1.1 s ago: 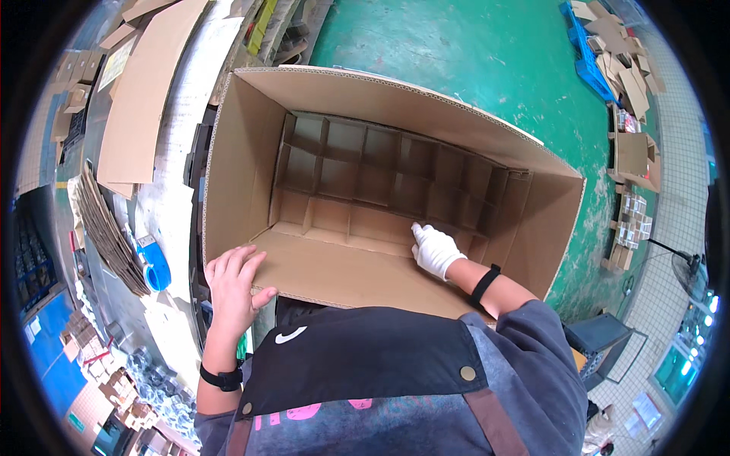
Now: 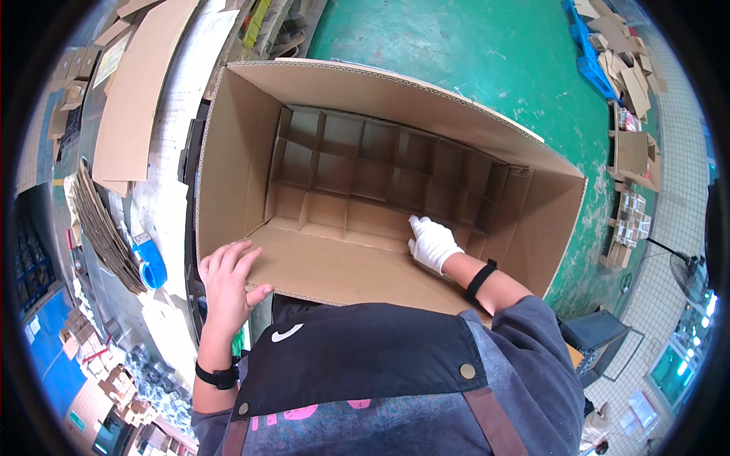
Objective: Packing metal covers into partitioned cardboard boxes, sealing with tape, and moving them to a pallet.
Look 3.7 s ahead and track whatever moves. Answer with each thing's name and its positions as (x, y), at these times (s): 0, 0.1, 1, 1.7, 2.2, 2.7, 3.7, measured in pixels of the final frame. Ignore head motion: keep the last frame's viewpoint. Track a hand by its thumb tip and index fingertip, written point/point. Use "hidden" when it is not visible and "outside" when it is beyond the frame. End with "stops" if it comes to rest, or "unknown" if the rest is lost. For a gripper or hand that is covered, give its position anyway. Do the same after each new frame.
large open cardboard box: (383, 185) (383, 185) (383, 185) (383, 185) (383, 185) (383, 185) (375, 165)
cardboard partition grid: (386, 182) (385, 182) (383, 181) (374, 180) (373, 183) (382, 167) (363, 175)
right hand: (413, 241)/(415, 221) (413, 241)/(414, 221) (405, 230)/(404, 222) (411, 229)/(406, 216) (419, 229)/(414, 212) (395, 213)/(408, 211) (553, 252)/(555, 245)

